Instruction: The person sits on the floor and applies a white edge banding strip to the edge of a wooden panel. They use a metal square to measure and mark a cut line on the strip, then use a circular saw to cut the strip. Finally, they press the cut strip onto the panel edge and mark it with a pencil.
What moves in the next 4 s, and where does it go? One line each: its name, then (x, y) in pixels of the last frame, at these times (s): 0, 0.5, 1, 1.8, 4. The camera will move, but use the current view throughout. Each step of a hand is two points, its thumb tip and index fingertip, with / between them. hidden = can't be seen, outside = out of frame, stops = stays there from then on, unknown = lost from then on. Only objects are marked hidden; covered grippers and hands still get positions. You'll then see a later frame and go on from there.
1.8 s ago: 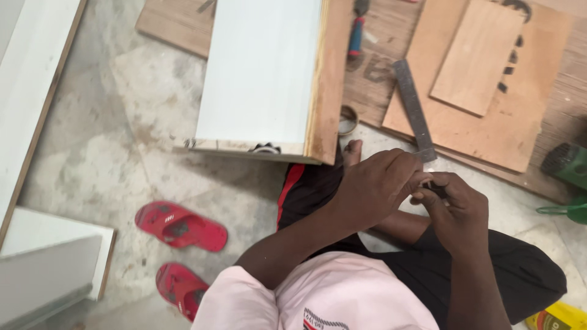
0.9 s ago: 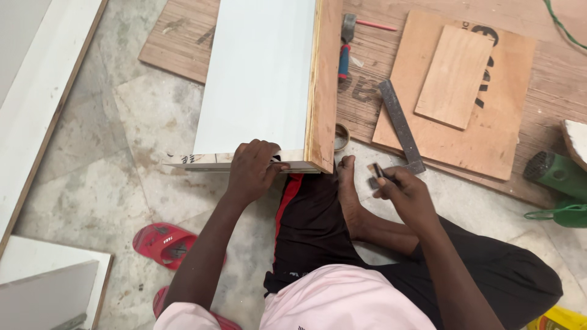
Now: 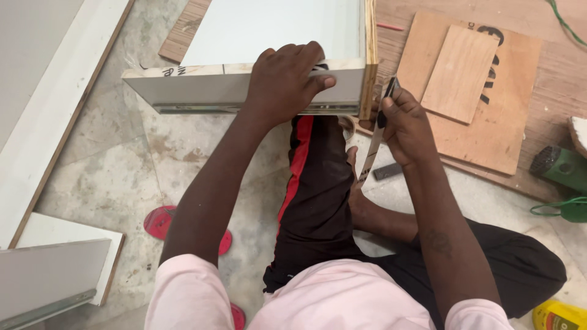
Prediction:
white laminated plywood drawer: (275, 41) (289, 39) (290, 63) (279, 73) hidden
white edge banding strip with printed film: (375, 139) (386, 144) (423, 166) (407, 116) (422, 104)
left hand: (335, 80)/(314, 63) (351, 81)/(330, 64) (350, 98)/(341, 77) (388, 101)/(386, 82) unknown
right hand: (387, 99)/(379, 97) (399, 103)/(392, 105) (452, 124)/(459, 121) (403, 123)/(414, 125) (416, 119)/(422, 118)

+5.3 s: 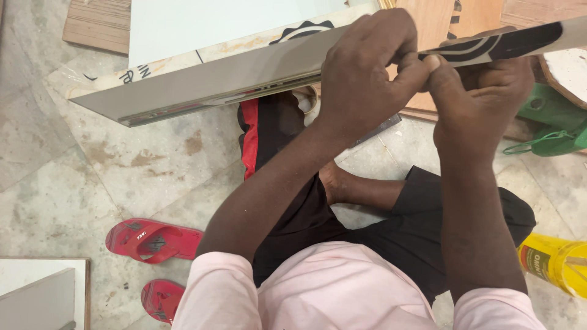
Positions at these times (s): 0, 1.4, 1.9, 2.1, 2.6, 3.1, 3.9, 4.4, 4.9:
white laminated plywood drawer: (238, 37) (216, 42) (213, 43) (211, 40) (207, 33) (211, 25) (215, 28) (214, 37) (213, 39)
white edge banding strip with printed film: (541, 39) (386, 30) (385, 28) (388, 27) outside outside outside outside outside
left hand: (422, 49)/(399, 52) (371, 15)/(359, 23) (367, 13)/(358, 22) unknown
right hand: (435, 63)/(456, 50) (386, 60)/(392, 56) (384, 59)/(393, 57) (383, 59)/(391, 57) (379, 59)/(385, 56) (381, 65)/(385, 59) (375, 66)/(379, 61) stops

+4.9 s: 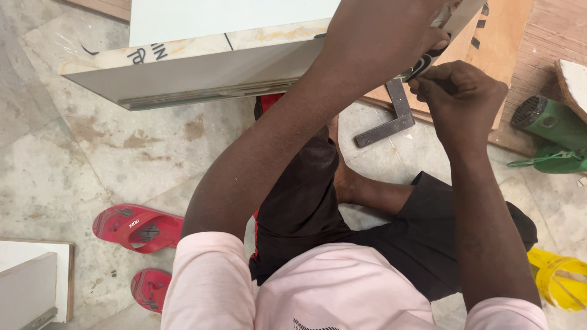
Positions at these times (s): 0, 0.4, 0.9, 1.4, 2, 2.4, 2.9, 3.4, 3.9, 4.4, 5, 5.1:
white laminated plywood drawer: (243, 27) (244, 29) (244, 31) (242, 31) (242, 34) (240, 35) (241, 33) (242, 34) (242, 34) (235, 32) (300, 24) (326, 16)
white edge banding strip with printed film: (466, 13) (465, 14) (454, 22) (453, 24) (450, 26) (451, 23) (450, 25) (449, 24) (447, 24) (441, 30) (437, 48) (442, 43)
left hand: (443, 37)/(437, 5) (441, 38)/(434, 7) (438, 36)/(418, 18) (439, 35)/(423, 20) (435, 37)/(417, 24) (435, 35)/(422, 24) (431, 42)/(421, 21) (433, 39)/(417, 35) (431, 39)/(412, 34) (430, 40)/(411, 25) (438, 63)/(429, 29) (442, 63)/(441, 26)
right hand: (417, 79)/(421, 74) (416, 78)/(422, 74) (418, 79)/(422, 72) (402, 84)/(419, 78) (399, 79)/(418, 77) (402, 77)/(420, 79) (401, 76)/(419, 76) (401, 76)/(419, 77) (401, 77)/(419, 77) (399, 78)/(417, 78) (426, 93)/(425, 67) (427, 92)/(426, 68)

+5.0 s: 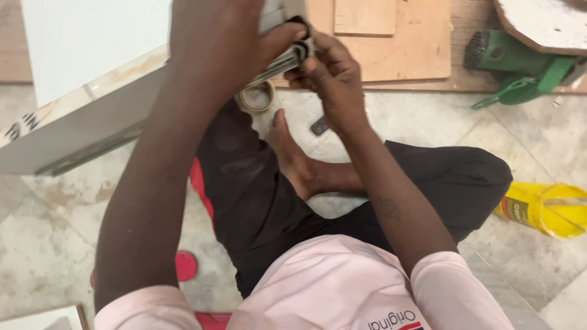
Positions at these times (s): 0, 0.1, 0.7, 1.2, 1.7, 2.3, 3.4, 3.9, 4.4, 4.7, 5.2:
white laminated plywood drawer: (115, 50) (127, 37) outside outside outside outside outside outside outside outside outside
white edge banding strip with printed film: (294, 11) (294, 6) outside (7, 22) outside outside outside outside outside outside outside
pink pencil: hidden hidden hidden outside outside (339, 88) (352, 87) (357, 91) outside outside (351, 33)
left hand: (295, 30)/outside (295, 31)/outside (286, 46)/outside (256, 71)/(264, 47) (278, 46)/outside (307, 37)/outside (309, 45)/outside (306, 43)/outside (302, 55)/outside (300, 60)/outside (298, 64)/outside
right hand: (307, 62)/(305, 31) (308, 61)/(305, 31) (322, 33)/(318, 18) outside outside (308, 77)/(311, 60) (312, 79)/(322, 65) (328, 82)/(326, 69) outside outside (316, 38)/(320, 14)

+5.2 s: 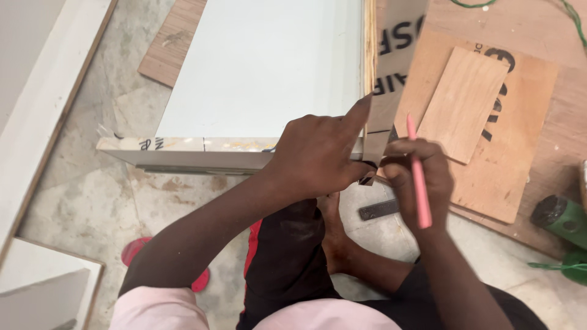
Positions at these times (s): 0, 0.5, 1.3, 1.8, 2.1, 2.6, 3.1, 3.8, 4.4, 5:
white laminated plywood drawer: (271, 69) (317, 55) (249, 94) (237, 107) (242, 106) (236, 105) stops
white edge banding strip with printed film: (388, 92) (329, 119) (409, 99) (425, 101) (428, 96) (423, 97) (410, 100) (409, 108) stops
pink pencil: (417, 171) (397, 188) (395, 199) (395, 204) (398, 201) (397, 198) (488, 151) (415, 107) (404, 99) (402, 96)
left hand: (367, 175)/(361, 95) (374, 179)/(387, 116) (379, 184)/(362, 122) (377, 185)/(340, 156) (371, 175)/(338, 165) (367, 170)/(341, 160) (370, 178)/(347, 159) (370, 184)/(347, 160) stops
right hand: (388, 164)/(398, 149) (364, 179)/(380, 164) (368, 184)/(379, 181) (373, 183)/(382, 175) (375, 177)/(386, 174) (374, 177)/(383, 171) (465, 139)/(462, 124) (411, 103)/(404, 123) (399, 104)/(408, 126) (395, 103)/(402, 121)

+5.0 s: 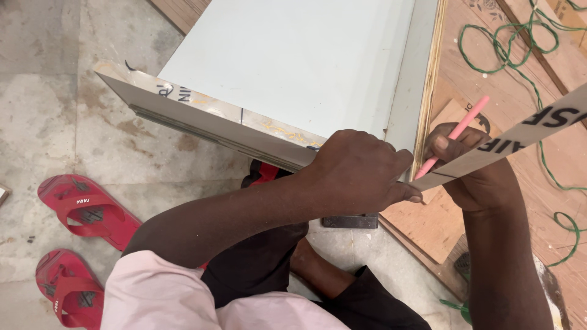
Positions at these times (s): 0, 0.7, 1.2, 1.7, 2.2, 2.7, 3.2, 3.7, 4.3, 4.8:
white laminated plywood drawer: (303, 69) (302, 66) (302, 64) (305, 49) (345, 45) (350, 53) (358, 62) (360, 81) (360, 84) (356, 73)
white edge banding strip with printed film: (491, 152) (493, 144) (495, 143) (483, 140) (507, 155) (508, 262) (518, 268) (468, 270) (413, 200) (409, 189)
pink pencil: (452, 137) (458, 137) (455, 138) (516, 141) (508, 220) (493, 308) (492, 312) (458, 285) (395, 210) (371, 211)
left hand: (419, 205)/(386, 175) (418, 204)/(383, 174) (418, 205)/(383, 174) (415, 198)/(379, 170) (399, 190)/(386, 154) (394, 185)/(394, 142) (375, 187)/(378, 149) (370, 190)/(370, 152) (355, 194)/(352, 159) (396, 260)/(406, 237)
right hand: (443, 140)/(441, 157) (445, 141)/(441, 152) (442, 141)/(437, 151) (492, 146)/(482, 155) (473, 185)/(481, 178) (482, 275)/(496, 282) (476, 280)/(491, 284) (451, 273)/(458, 273) (389, 212)/(403, 198) (351, 217)/(367, 208)

